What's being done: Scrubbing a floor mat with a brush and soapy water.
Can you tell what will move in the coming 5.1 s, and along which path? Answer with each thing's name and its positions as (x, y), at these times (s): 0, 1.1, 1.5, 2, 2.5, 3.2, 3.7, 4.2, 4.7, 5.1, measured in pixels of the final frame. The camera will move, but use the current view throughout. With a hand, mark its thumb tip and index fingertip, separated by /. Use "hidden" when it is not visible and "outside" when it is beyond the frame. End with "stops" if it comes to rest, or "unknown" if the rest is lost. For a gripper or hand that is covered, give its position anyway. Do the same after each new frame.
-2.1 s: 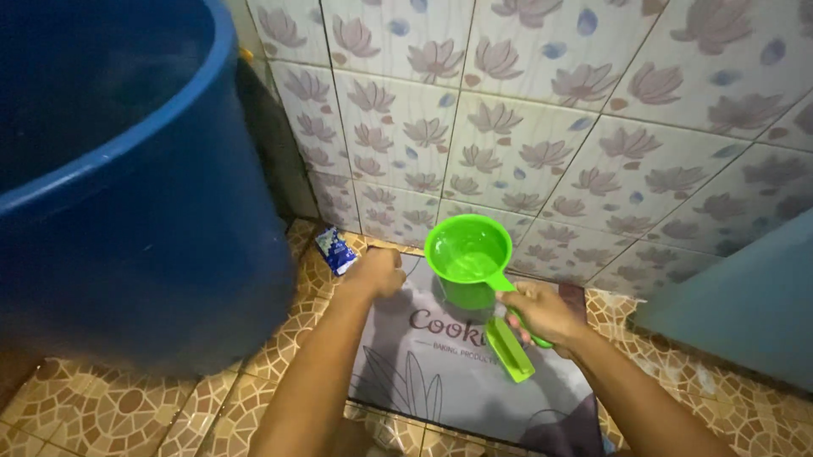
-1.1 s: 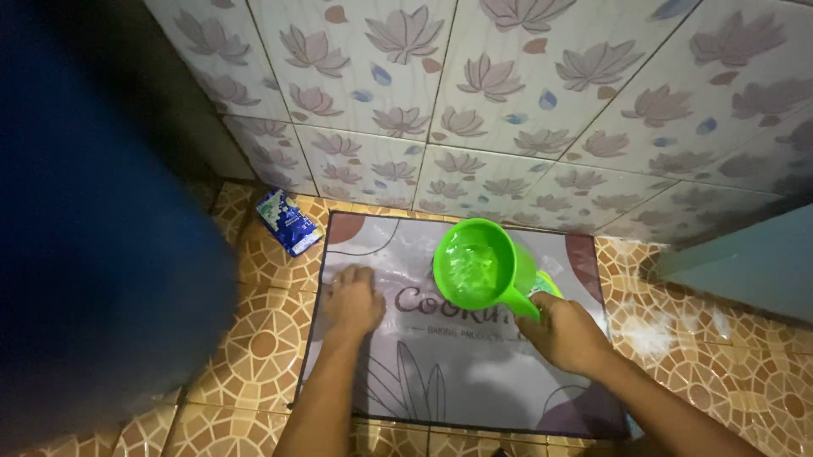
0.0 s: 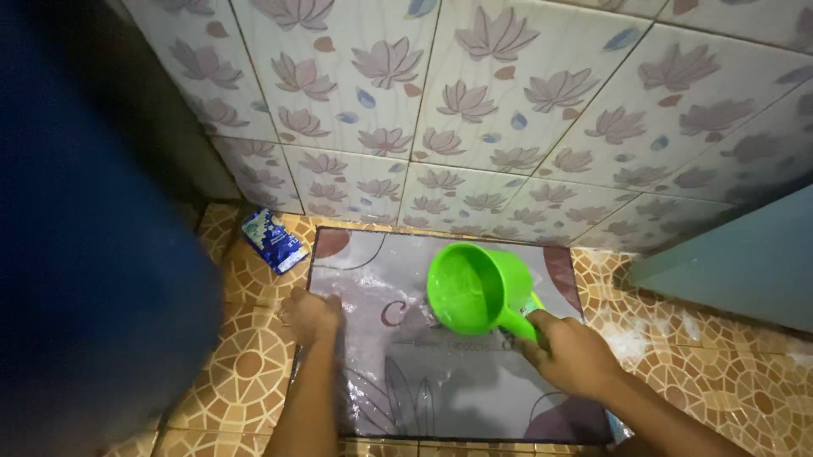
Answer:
green plastic water dipper: (478, 289) (559, 262) (548, 257) (345, 241) (252, 289) (252, 278) stops
lime green scrub brush: (532, 305) (532, 305) (532, 305) (532, 305) (532, 305) (551, 305) (435, 289) (538, 294) (557, 293) (443, 294)
grey and mauve "Cooking" floor mat: (445, 330) (450, 335) (446, 331) (473, 332) (467, 334) stops
left hand: (335, 296)/(304, 295) (332, 302)/(304, 290) (337, 291)/(325, 280) (404, 318)/(406, 301) (395, 308)/(400, 295) (395, 330)/(381, 300) stops
right hand: (518, 346)/(528, 327) (595, 323)/(606, 308) (588, 329)/(596, 318) (384, 311)/(387, 307) (297, 334)/(305, 334) (544, 306)/(557, 321) (414, 326)/(418, 287) (521, 311)/(540, 297) (540, 315)/(560, 290) (410, 333)/(418, 292)

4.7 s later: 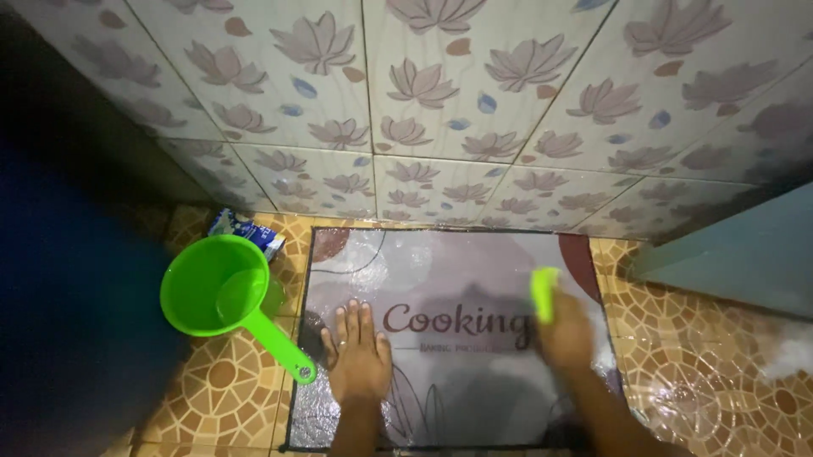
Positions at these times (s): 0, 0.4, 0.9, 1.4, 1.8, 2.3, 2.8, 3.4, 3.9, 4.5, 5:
lime green scrub brush: (545, 296) (397, 316) (598, 292) (446, 287) (572, 271) (464, 258) (462, 272) (602, 281) (473, 293) (432, 335) (569, 289)
left hand: (381, 335)/(362, 304) (379, 339)/(362, 305) (387, 340)/(367, 306) (399, 318)/(379, 288) (399, 315)/(381, 284) (390, 316)/(378, 285) (393, 314)/(378, 286) (392, 314)/(381, 287) (389, 313)/(378, 285) (386, 313)/(374, 285) (387, 314)/(370, 284)
right hand: (534, 312)/(556, 284) (394, 337)/(401, 293) (572, 311)/(615, 275) (417, 316)/(422, 269) (545, 290)/(575, 249) (463, 287)/(469, 263) (458, 296)/(470, 296) (587, 296)/(625, 261) (476, 315)/(489, 279) (443, 351)/(456, 315) (559, 308)/(589, 267)

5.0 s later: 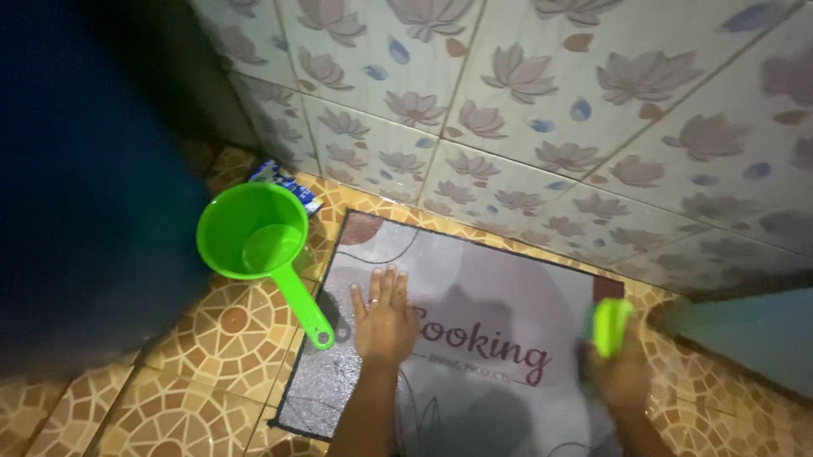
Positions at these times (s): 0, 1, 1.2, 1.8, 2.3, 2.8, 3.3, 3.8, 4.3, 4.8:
lime green scrub brush: (610, 328) (495, 267) (445, 271) (585, 295) (394, 224) (464, 239) (456, 244) (628, 331) (520, 330) (519, 306)
left hand: (409, 307)/(400, 273) (408, 300)/(387, 267) (407, 301)/(385, 267) (408, 304)/(385, 271) (405, 310)/(383, 286) (396, 304)/(365, 275) (395, 307)/(365, 276) (395, 300)/(366, 274) (401, 304)/(387, 285) (525, 317)/(506, 291)
right hand: (586, 344)/(627, 311) (498, 290)/(521, 261) (452, 293)/(468, 257) (562, 309)/(603, 288) (395, 256)/(402, 212) (452, 264)/(465, 222) (449, 274)/(466, 233) (605, 343)/(643, 319) (504, 344)/(551, 323) (511, 370)/(524, 340)

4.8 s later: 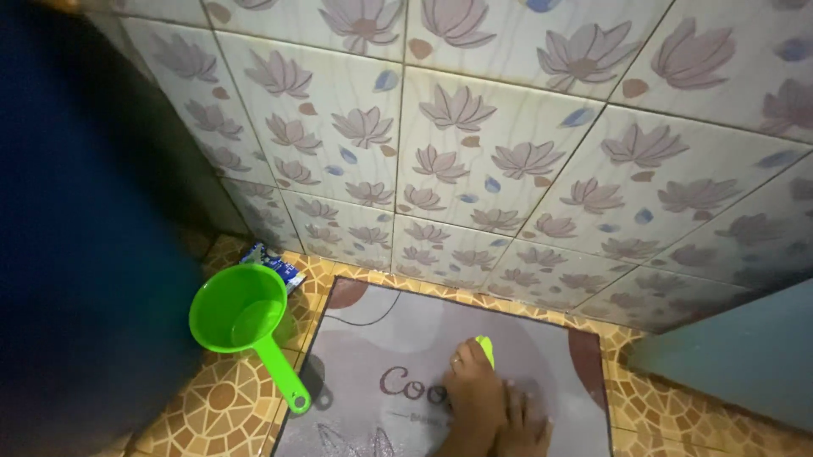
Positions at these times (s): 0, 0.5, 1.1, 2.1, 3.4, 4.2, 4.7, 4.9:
lime green scrub brush: (483, 354) (434, 337) (447, 341) (390, 300) (425, 357) (424, 376) (329, 370) (406, 382)
left hand: (490, 364)/(469, 340) (448, 357)/(413, 322) (450, 357)/(423, 323) (402, 312)/(369, 289) (433, 365)/(401, 347) (436, 388)/(401, 376) (350, 378)/(309, 363) (410, 393)/(382, 379)
right hand: (494, 422)/(502, 390) (485, 400)/(504, 363) (485, 406)/(505, 366) (486, 401)/(503, 367) (487, 397)/(506, 363) (488, 397)/(504, 369) (492, 392)/(509, 364) (489, 399)/(506, 365)

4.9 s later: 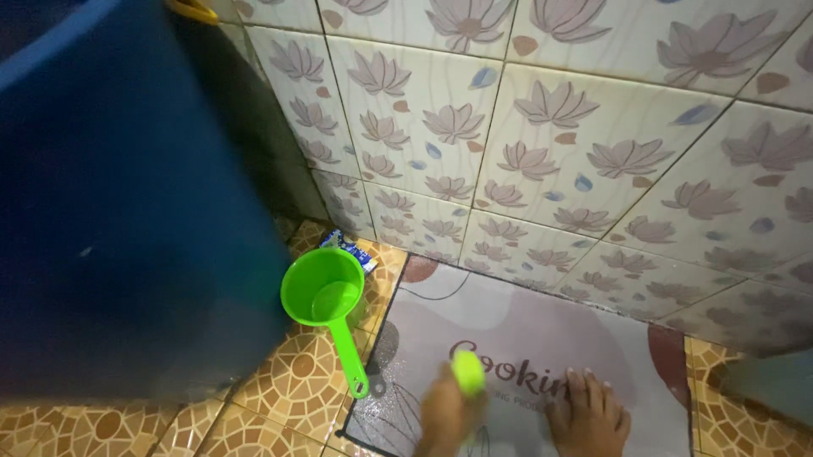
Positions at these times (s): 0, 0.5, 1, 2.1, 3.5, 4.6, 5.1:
lime green scrub brush: (469, 377) (385, 361) (398, 393) (394, 336) (401, 345) (479, 374) (581, 404)
left hand: (473, 389)/(444, 372) (405, 375)/(367, 355) (406, 418)/(384, 391) (415, 348)/(385, 346) (425, 346)/(396, 346) (419, 366)/(411, 339) (424, 372)/(414, 333)
right hand: (553, 406)/(574, 374) (560, 404)/(580, 379) (549, 406)/(573, 375) (549, 412)/(574, 378) (549, 414)/(574, 380) (483, 407)/(485, 357) (556, 442)/(577, 412)

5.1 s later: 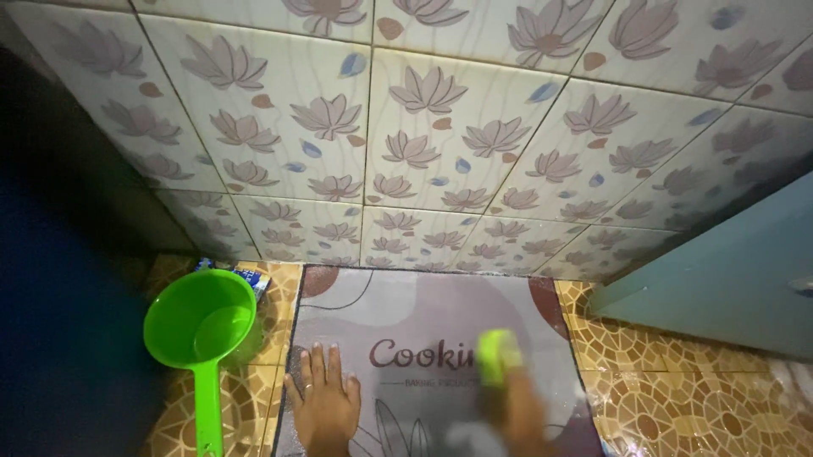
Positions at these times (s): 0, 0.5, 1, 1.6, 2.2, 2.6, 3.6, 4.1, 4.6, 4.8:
lime green scrub brush: (497, 358) (555, 377) (417, 426) (446, 379) (582, 356) (426, 368) (530, 326) (434, 322) (566, 328) (549, 340)
left hand: (350, 379)/(331, 343) (349, 380)/(330, 344) (347, 376)/(327, 343) (348, 374)/(328, 340) (354, 372)/(333, 337) (352, 374)/(331, 340) (351, 374)/(328, 342) (349, 373)/(327, 342) (344, 373)/(318, 345) (330, 362)/(288, 346)
right hand: (484, 399)/(495, 366) (541, 401)/(558, 353) (497, 410)/(506, 367) (463, 410)/(482, 365) (565, 377)/(585, 337) (424, 398)/(419, 350) (524, 354)/(532, 318) (435, 343)/(439, 306) (555, 340)/(588, 305) (548, 352)/(563, 345)

